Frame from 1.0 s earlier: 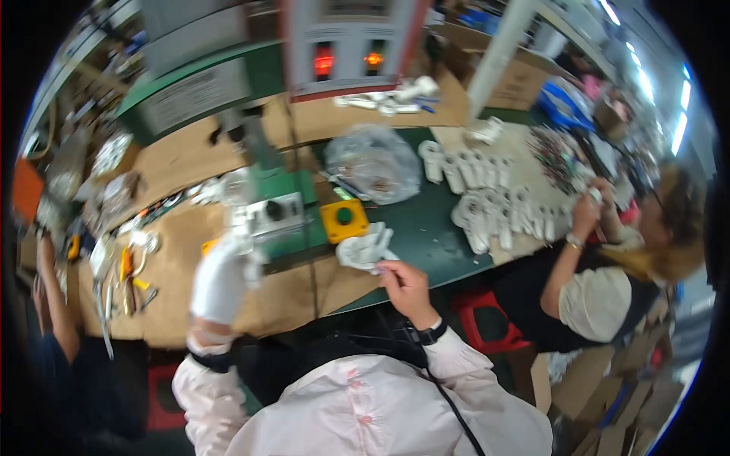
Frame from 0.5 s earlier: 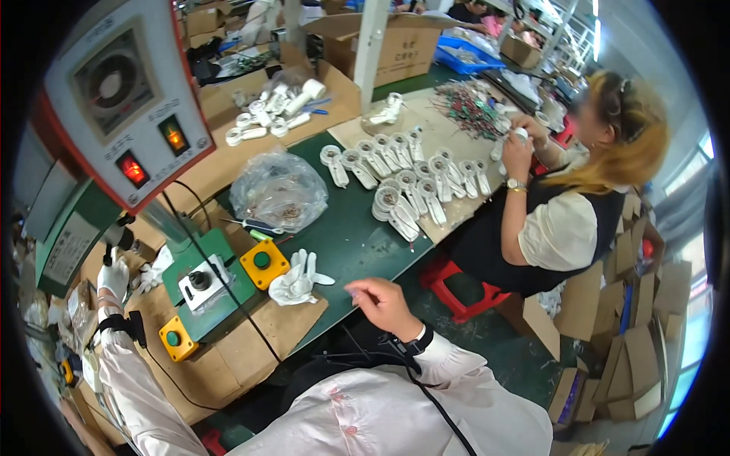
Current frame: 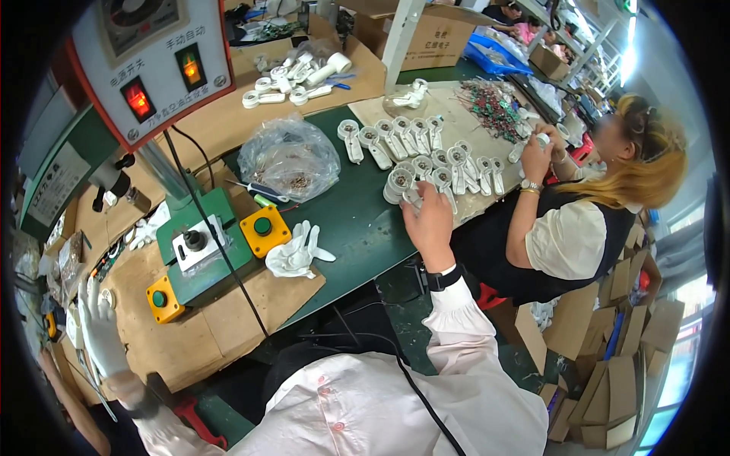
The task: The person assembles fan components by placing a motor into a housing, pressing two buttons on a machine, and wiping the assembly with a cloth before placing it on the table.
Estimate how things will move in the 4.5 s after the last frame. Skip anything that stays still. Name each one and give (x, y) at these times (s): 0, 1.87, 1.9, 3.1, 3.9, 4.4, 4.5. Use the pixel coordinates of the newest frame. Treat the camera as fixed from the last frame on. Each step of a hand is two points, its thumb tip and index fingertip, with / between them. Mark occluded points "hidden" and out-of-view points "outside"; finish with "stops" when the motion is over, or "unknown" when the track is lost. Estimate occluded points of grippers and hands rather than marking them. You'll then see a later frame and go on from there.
white fan housing with motor: (407, 190) (280, 328) (279, 327) (217, 325) (222, 326) (228, 327) (229, 326)
left hand: (99, 315)/(93, 289) (246, 310)/(275, 288) (245, 311)/(275, 287) (203, 325)/(215, 287) (204, 325)/(219, 287) (212, 318)/(225, 286) (213, 316)/(226, 286)
right hand: (403, 206)/(418, 187) (286, 316)/(264, 292) (285, 319)/(261, 293) (232, 311)/(198, 288) (231, 307)/(209, 295) (227, 309)/(217, 305) (229, 308)/(218, 305)

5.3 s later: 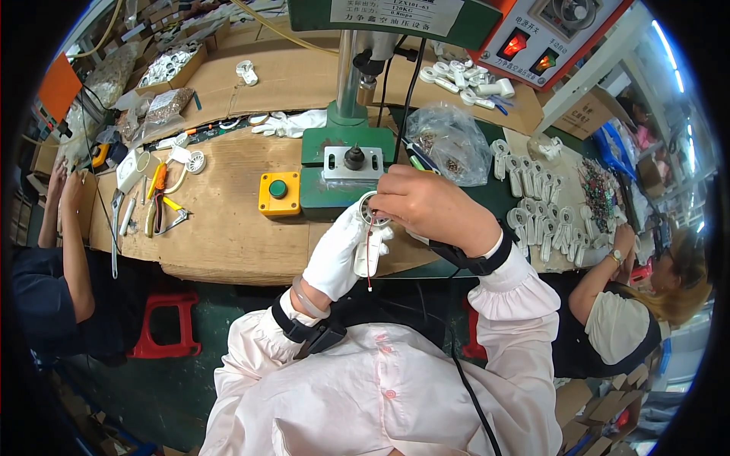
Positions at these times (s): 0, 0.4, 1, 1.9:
white fan housing with motor: (368, 230) (366, 227) (359, 159) (359, 165)
left hand: (360, 214)/(377, 199) (357, 211)/(373, 193) (342, 164)/(363, 149) (299, 222)/(289, 194)
right hand: (388, 214)/(380, 207) (384, 210)/(375, 203) (363, 156)/(360, 117) (438, 198)/(440, 170)

